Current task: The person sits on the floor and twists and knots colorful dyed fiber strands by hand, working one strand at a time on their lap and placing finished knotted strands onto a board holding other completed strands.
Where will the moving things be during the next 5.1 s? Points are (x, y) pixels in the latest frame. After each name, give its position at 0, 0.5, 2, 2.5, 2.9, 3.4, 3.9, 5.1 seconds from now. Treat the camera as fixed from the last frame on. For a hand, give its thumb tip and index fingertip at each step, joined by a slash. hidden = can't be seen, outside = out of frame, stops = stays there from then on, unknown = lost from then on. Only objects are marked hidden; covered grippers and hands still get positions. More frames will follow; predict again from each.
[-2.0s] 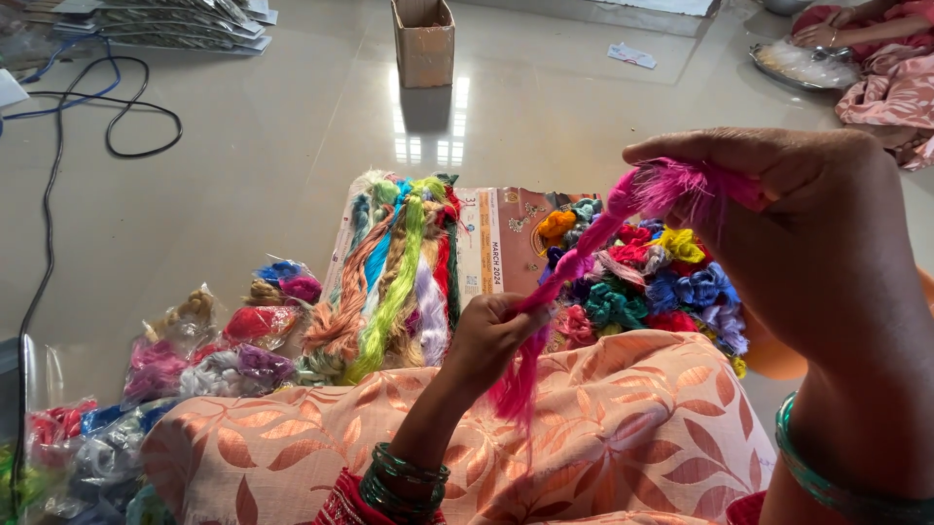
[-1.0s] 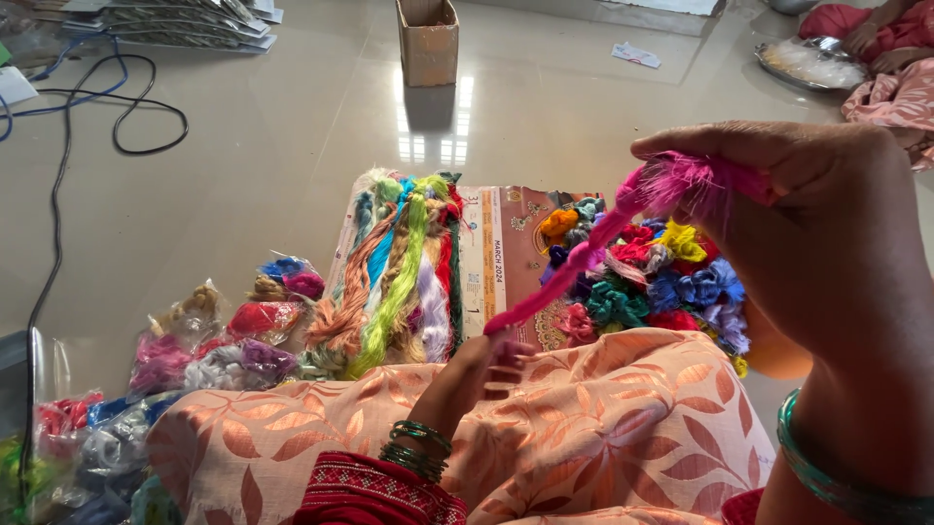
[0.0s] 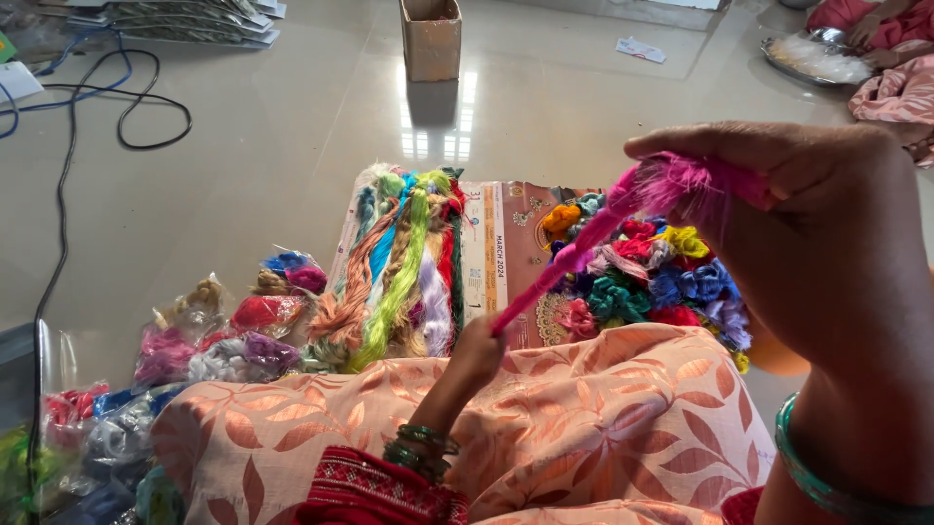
magenta fiber strand: (581, 248) (597, 277) (629, 284) (574, 361) (575, 343) (632, 392) (603, 445) (482, 313)
left hand: (513, 326)/(517, 335) (498, 279)/(500, 271) (530, 351)/(535, 377) (501, 360)/(502, 381) (477, 316)/(473, 352) (509, 387)/(509, 425) (566, 380)/(598, 405) (485, 295)/(491, 316)
right hand: (674, 194)/(649, 152) (656, 213)/(637, 168) (778, 172)/(740, 152) (616, 395)/(593, 368) (653, 378)/(628, 347) (737, 420)/(718, 370) outside/(653, 469) (513, 300)/(485, 300)

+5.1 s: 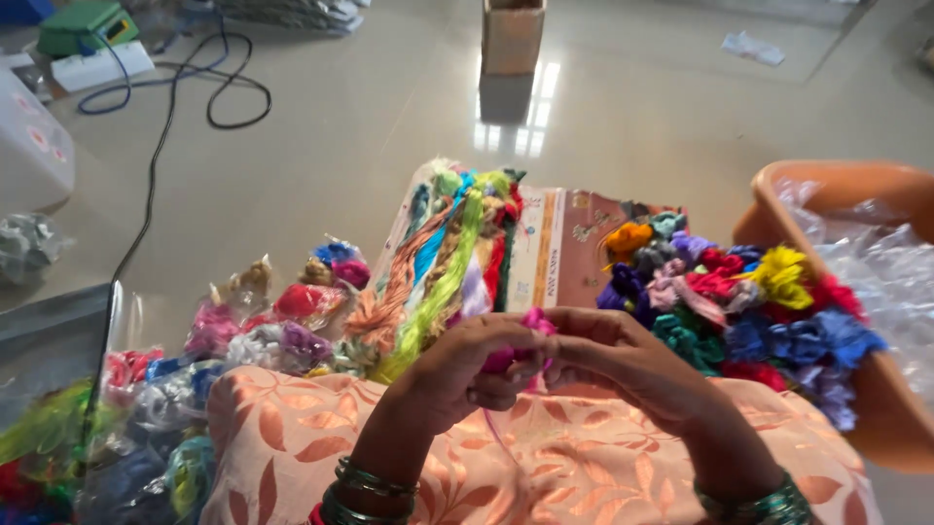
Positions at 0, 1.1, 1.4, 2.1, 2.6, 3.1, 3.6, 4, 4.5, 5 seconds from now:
magenta fiber strand: (522, 344) (533, 323) (541, 323) (547, 337) (545, 332) (533, 315) (524, 320) (538, 319) (547, 325) (548, 320)
left hand: (527, 325)/(531, 351) (531, 324)/(531, 316) (535, 332)/(529, 335) (539, 343)/(553, 336) (538, 329)/(549, 334) (529, 325)/(546, 321) (521, 323)/(532, 316) (535, 327)/(539, 314) (533, 336)/(543, 324) (528, 332)/(534, 324)
right hand: (560, 334)/(529, 328) (547, 338)/(538, 316) (565, 319)/(548, 310) (569, 320)/(556, 331) (562, 317)/(548, 326) (552, 327)/(547, 310) (563, 313)/(559, 321) (559, 314)/(553, 306) (576, 298)/(569, 296) (581, 298)/(577, 296)

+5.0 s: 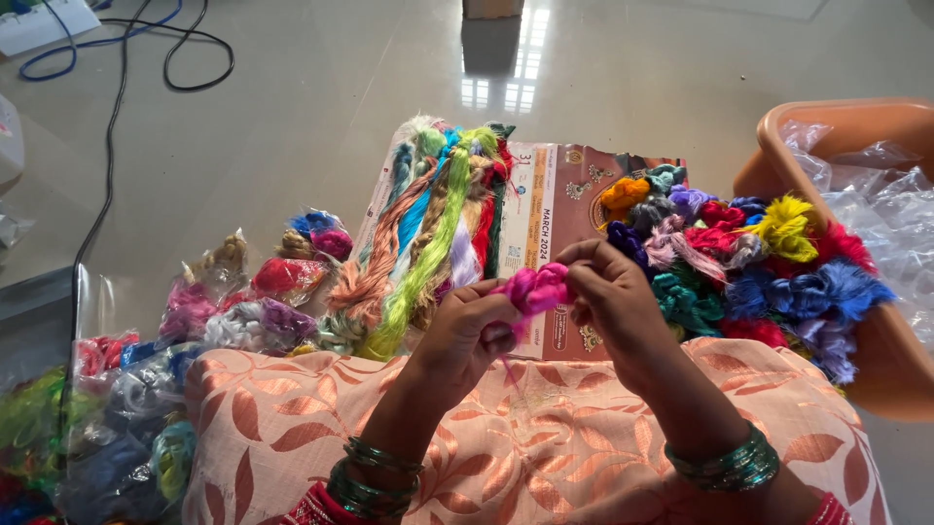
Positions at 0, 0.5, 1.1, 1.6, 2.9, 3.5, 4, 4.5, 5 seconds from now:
magenta fiber strand: (534, 290) (551, 290) (567, 288) (546, 291) (555, 318) (538, 314) (521, 291) (534, 290) (524, 297)
left hand: (513, 304)/(519, 295) (528, 310)/(537, 299) (524, 302)/(543, 300) (477, 269)/(491, 273) (525, 325)/(529, 344) (529, 318)/(523, 331) (514, 308)/(533, 284) (521, 291)/(522, 283) (505, 287)/(511, 291)
right hand: (570, 266)/(565, 263) (600, 258)/(590, 246) (607, 252)/(592, 248) (585, 295)/(569, 294) (566, 296)/(552, 269) (553, 301)/(538, 286) (533, 316)/(525, 293) (547, 298)/(548, 285) (553, 285)/(531, 283)

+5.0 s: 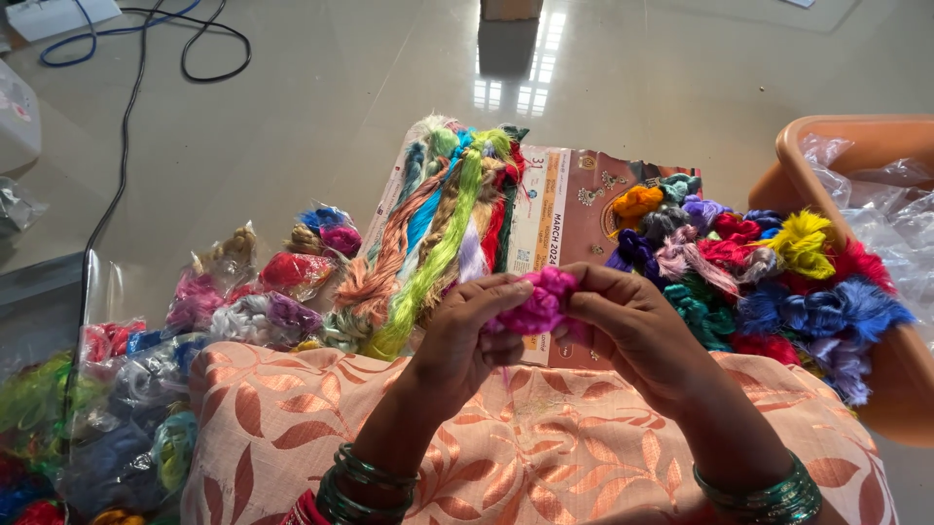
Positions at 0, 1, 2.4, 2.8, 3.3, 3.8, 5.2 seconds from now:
magenta fiber strand: (537, 302) (581, 269) (664, 278) stops
lime green fiber strand: (448, 242) (448, 242) (448, 242) (439, 250) (450, 231) (460, 305) (446, 319)
left hand: (517, 290)/(523, 295) (516, 304)/(518, 297) (548, 356)/(538, 344) (551, 365)/(543, 352) (520, 330)/(520, 326) (471, 263)/(495, 269) (511, 298)/(505, 250)
right hand: (566, 291)/(543, 288) (632, 248)/(621, 241) (499, 189)/(495, 186) (468, 165)/(473, 152) (507, 159)/(521, 140) (490, 294)/(481, 270) (596, 262)/(616, 273)

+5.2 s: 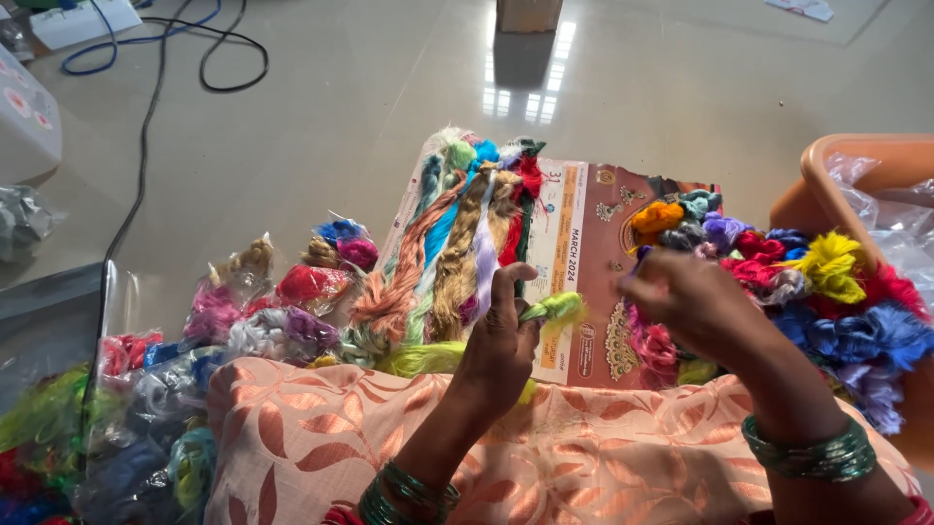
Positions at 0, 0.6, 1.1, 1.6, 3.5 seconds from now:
lime green fiber strand: (474, 350) (484, 342) (536, 289) (613, 272) (778, 199)
left hand: (532, 321)/(526, 272) (531, 318)/(517, 264) (541, 344)/(506, 272) (614, 269)/(635, 229) (691, 249)/(717, 205)
right hand: (618, 284)/(638, 295) (561, 298)/(548, 297) (607, 230)/(598, 213) (683, 269)/(647, 238) outside/(925, 117)

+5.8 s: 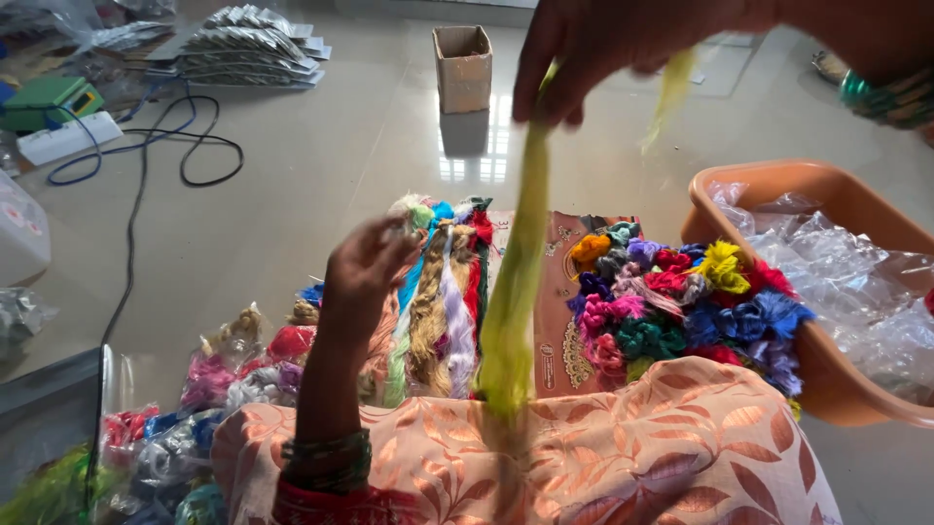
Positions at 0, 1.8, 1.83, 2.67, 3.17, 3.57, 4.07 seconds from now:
lime green fiber strand: (528, 219) (631, 214) (624, 231) (609, 141) (647, 183) (568, 261) (560, 319)
left hand: (417, 247)/(408, 217) (450, 277)/(454, 275) (446, 257)/(452, 254) (523, 287)/(524, 275) (515, 400)/(517, 377) (600, 299)/(607, 193) (496, 339)/(503, 365)
right hand: (544, 137)/(524, 133) (657, 122)/(632, 113) (657, 122)/(632, 113) (753, 62)/(742, 66) unknown

